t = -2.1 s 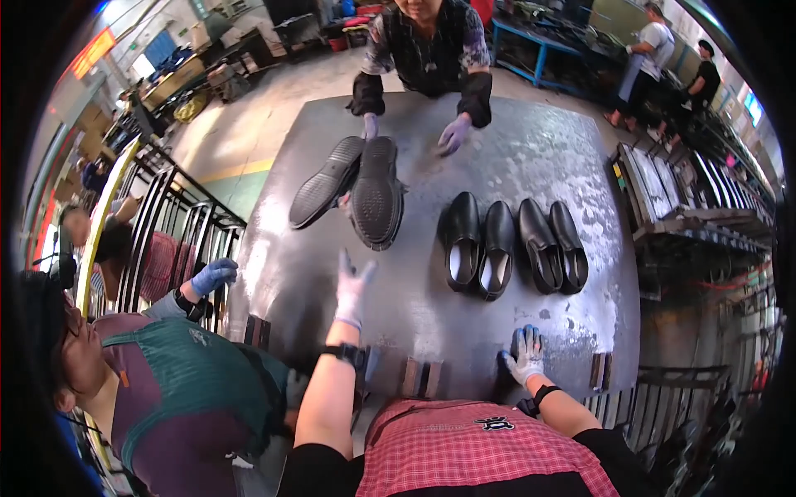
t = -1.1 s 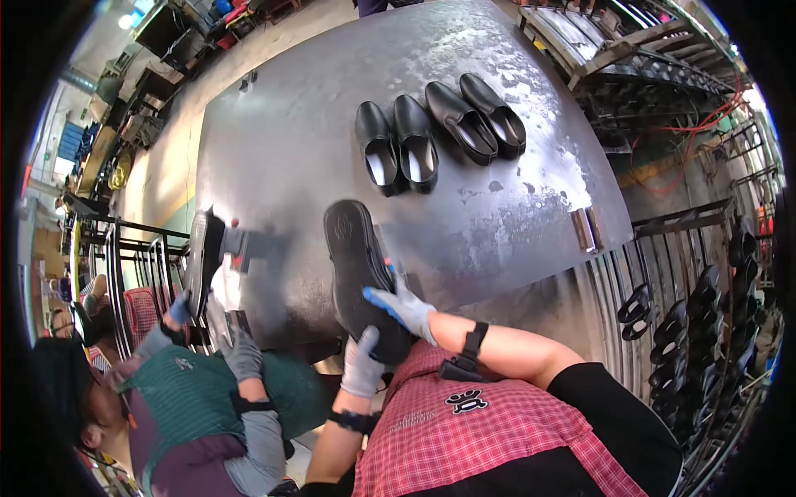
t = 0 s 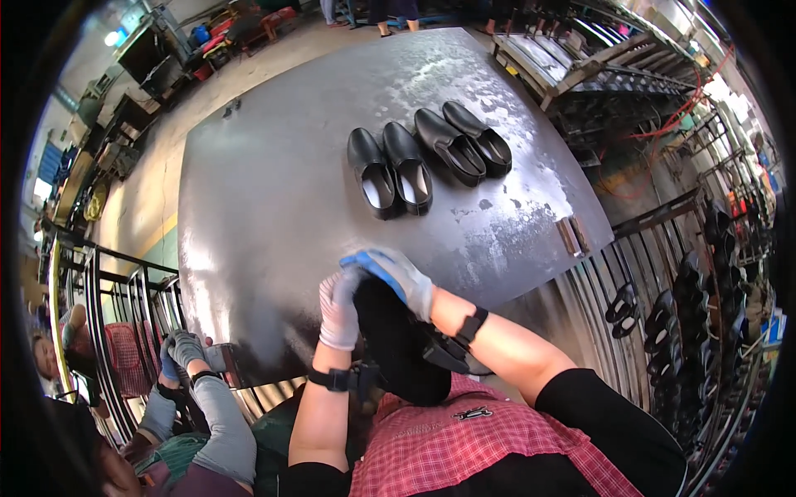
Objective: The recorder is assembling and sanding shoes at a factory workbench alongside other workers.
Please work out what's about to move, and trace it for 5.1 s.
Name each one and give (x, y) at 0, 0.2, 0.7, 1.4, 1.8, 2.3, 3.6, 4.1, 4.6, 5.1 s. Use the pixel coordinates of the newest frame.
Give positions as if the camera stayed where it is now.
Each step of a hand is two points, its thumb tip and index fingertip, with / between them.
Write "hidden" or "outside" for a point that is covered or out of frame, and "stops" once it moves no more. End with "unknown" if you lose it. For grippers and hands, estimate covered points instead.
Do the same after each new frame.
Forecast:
black loafer with rubber sole: (398, 338) (413, 370) (395, 444) (282, 251) (350, 245) (350, 245) hidden hidden hidden hidden
black loafer upper with white insole: (372, 171) (372, 171) (372, 171) (372, 171) (372, 171) (372, 171) (372, 171) (372, 171) (372, 171) (411, 150)
black loafer upper with white insole: (408, 168) (408, 168) (408, 168) (408, 168) (408, 168) (408, 168) (408, 168) (408, 168) (408, 168) (461, 157)
black loafer upper with white insole: (450, 147) (450, 147) (450, 147) (450, 147) (450, 147) (450, 147) (536, 154) (576, 162) (561, 191) (587, 191)
black loafer upper with white insole: (478, 138) (478, 138) (478, 138) (478, 138) (478, 138) (486, 154) (543, 250) stops
metal shoe last: hidden (371, 282) (390, 326) (398, 264) (503, 188) (560, 160) (582, 176) (584, 173) hidden hidden
left hand: (350, 276)/(369, 277) (352, 316)/(378, 315) (366, 416)/(370, 404) (320, 283)/(310, 261) (455, 204)/(445, 176) (500, 196)/(479, 194) (537, 155)/(506, 154) (582, 157)/(589, 155) (616, 234)/(603, 226) (419, 189)/(404, 171)
right hand: (364, 272)/(349, 267) (383, 322)/(366, 300) (405, 347)/(370, 327) (450, 261)/(420, 228) (548, 210)/(539, 166) (571, 208)/(583, 173) (599, 208)/(596, 201) (586, 195)/(588, 196) (579, 258)/(579, 255) (592, 269)/(597, 227)

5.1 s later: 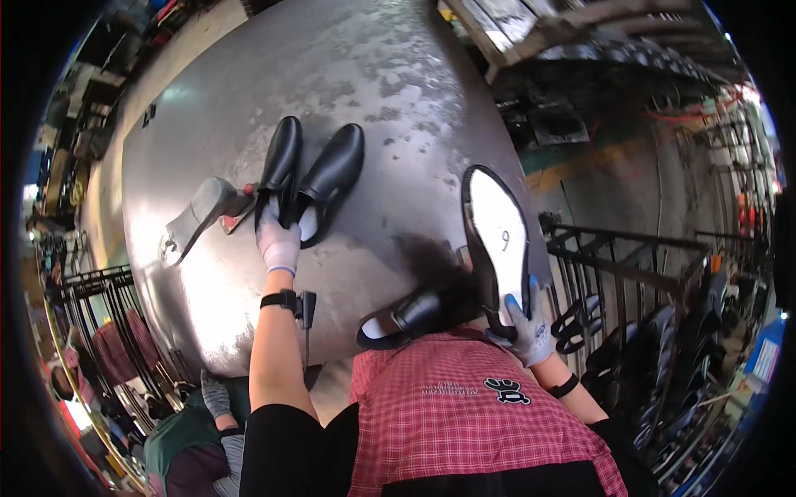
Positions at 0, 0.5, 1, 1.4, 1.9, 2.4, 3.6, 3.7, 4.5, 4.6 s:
black loafer upper with white insole: (279, 171) (276, 253) stops
black loafer upper with white insole: (328, 181) (336, 272) stops
black loafer upper with white insole: (498, 248) (421, 46) (405, 13) stops
black loafer upper with white insole: (413, 318) (413, 318) (413, 318) (413, 318) (408, 301) (385, 255) (478, 232) (478, 237) (486, 253) (482, 240)
metal shoe last: (199, 217) (199, 219) (348, 143) (476, 198) (469, 212) (483, 246) hidden hidden hidden hidden
left hand: (288, 220)/(271, 200) (175, 233)/(186, 217) (354, 149)/(370, 145) (441, 263)/(428, 233) (351, 318)/(347, 308) (348, 306)/(343, 287) (515, 253)/(510, 251) (536, 284)/(525, 272) (403, 235)/(394, 209) (315, 223)/(288, 204)
right hand: (489, 336)/(506, 293) (422, 116)/(434, 64) (399, 211)/(380, 153) (484, 278)/(497, 229) (479, 284)/(493, 225) (475, 323)/(478, 308) (509, 315)/(524, 286) (511, 319)/(529, 296) (484, 333)/(499, 305) (480, 316)/(485, 287)

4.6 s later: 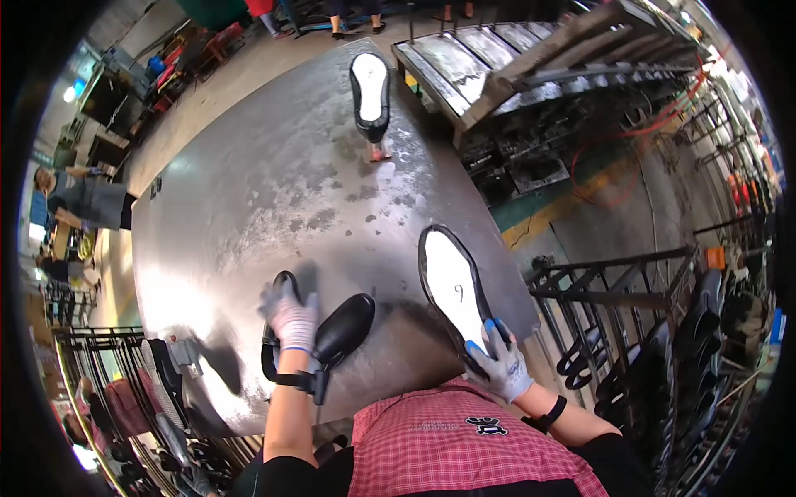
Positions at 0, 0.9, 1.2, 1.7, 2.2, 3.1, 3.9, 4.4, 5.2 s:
black loafer upper with white insole: (277, 323) (321, 353) (313, 355) stops
black loafer upper with white insole: (341, 333) (353, 375) (345, 382) (345, 382) (345, 382) (360, 363) (391, 270) (397, 237) (450, 296)
black loafer upper with white insole: (459, 298) (371, 94) stops
metal shoe last: hidden hidden (171, 336) (239, 270) (389, 274) (438, 269) (463, 301) (415, 258) hidden
left hand: (312, 296)/(287, 280) (316, 347)/(288, 337) (208, 342)/(207, 347) (216, 280)/(226, 265) (350, 317)/(336, 298) (324, 389)/(315, 378) (358, 305)/(353, 293) (399, 264)/(365, 233) (514, 347)/(508, 329)
right hand: (468, 367)/(468, 340) (388, 347)/(390, 301) (408, 356)/(400, 322) (418, 309)/(410, 268) (452, 316)/(435, 264) (460, 321)/(478, 267) (478, 370)/(483, 361) (437, 281)/(445, 269) (502, 352)/(502, 343)

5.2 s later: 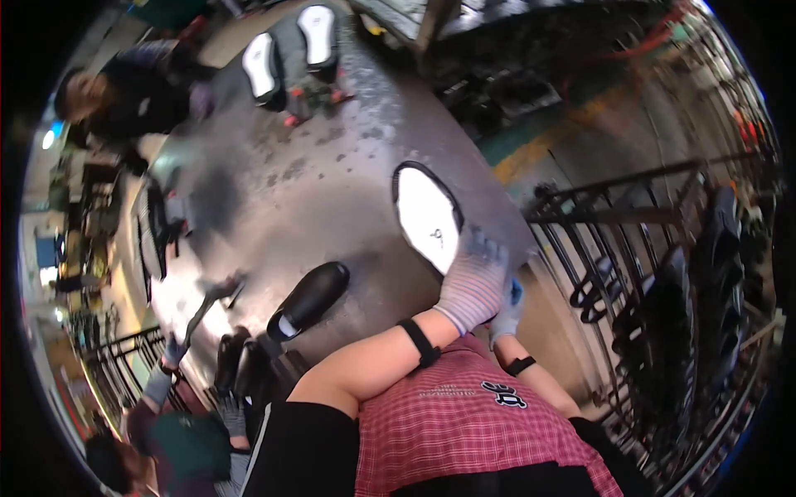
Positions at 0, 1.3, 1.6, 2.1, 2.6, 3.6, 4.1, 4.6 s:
black loafer upper with white insole: (308, 301) (308, 301) (308, 301) (317, 301) (328, 294) (316, 161) (315, 158) (439, 198)
black loafer upper with white insole: (432, 224) (407, 193) (292, 161) (197, 154) stops
metal shoe last: (211, 304) (210, 276) (223, 258) (323, 198) (446, 232) (349, 165) (351, 165) hidden
left hand: (506, 272)/(496, 253) (194, 286)/(206, 275) (217, 269)/(235, 251) (293, 314)/(280, 297) (342, 345)/(342, 341) (334, 153)/(305, 138) (313, 134)/(309, 127) (459, 197)/(468, 196)
right hand: (502, 283)/(502, 273) (450, 270)/(473, 211) (332, 210)/(334, 149) (428, 244)/(407, 182) (468, 305)/(499, 268) (421, 193)/(417, 181) (392, 182)/(386, 164) (472, 264)/(483, 244)

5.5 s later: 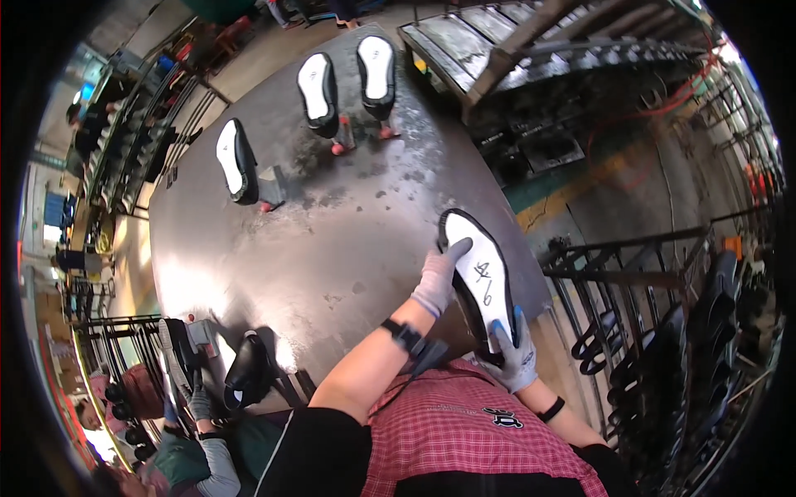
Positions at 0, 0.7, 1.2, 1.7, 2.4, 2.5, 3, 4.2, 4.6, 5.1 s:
black loafer upper with white insole: (480, 283) (296, 161) (265, 134) stops
metal shoe last: hidden (218, 286) (283, 260) (438, 232) (460, 268) (461, 270) (477, 296) (477, 296) (478, 292) (490, 303)
left hand: (470, 242)/(458, 228) (235, 278)/(235, 285) (260, 263)/(275, 247) (419, 214)/(446, 217) (564, 419)/(565, 407) (572, 424)/(575, 411) (634, 376)/(637, 352) (359, 371)/(346, 360) (429, 334)/(435, 347) (377, 304)/(368, 299)
right hand: (482, 356)/(500, 321) (311, 214)/(309, 169) (338, 283)/(308, 249) (453, 305)/(451, 243) (570, 447)/(589, 435) (575, 453)/(594, 441) (629, 418)/(657, 398) (411, 382)/(409, 355) (480, 337)/(495, 315) (491, 345)/(500, 329)

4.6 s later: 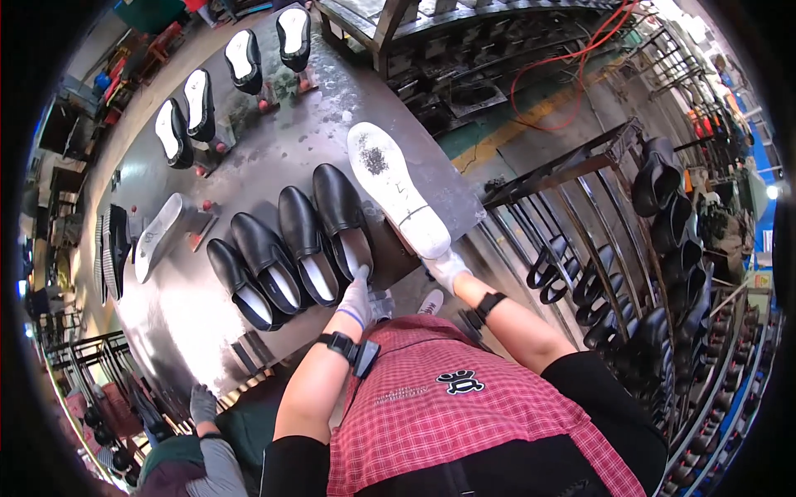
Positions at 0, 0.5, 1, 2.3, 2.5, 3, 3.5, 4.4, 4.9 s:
metal shoe last: (397, 190) (398, 171) (314, 117) hidden hidden hidden hidden hidden hidden
metal shoe last: (160, 234) (160, 234) (160, 234) (160, 234) (172, 241) (228, 185) (335, 148) (397, 201) (357, 154)
black loafer upper with white insole: (308, 245) (308, 245) (308, 245) (308, 245) (308, 245) (308, 245) (326, 261) (322, 176) (306, 117)
black loafer upper with white insole: (343, 224) (332, 206) (286, 127) (387, 188) (354, 155) (240, 124) stops
left hand: (368, 269)/(379, 285) (302, 222)/(298, 229) (304, 129)/(268, 103) (166, 232)/(169, 232) (145, 255)/(156, 242) (232, 192)/(249, 184) (326, 323)/(311, 318) (295, 218)/(279, 216) (302, 160)/(264, 146)
right hand: (419, 260)/(432, 238) (428, 254)/(435, 241) (354, 159)/(349, 147) (424, 272)/(429, 228) (396, 224)/(392, 176) (275, 213)/(246, 183) (369, 216)/(370, 156) (429, 268)/(434, 251) (375, 192)/(382, 170)

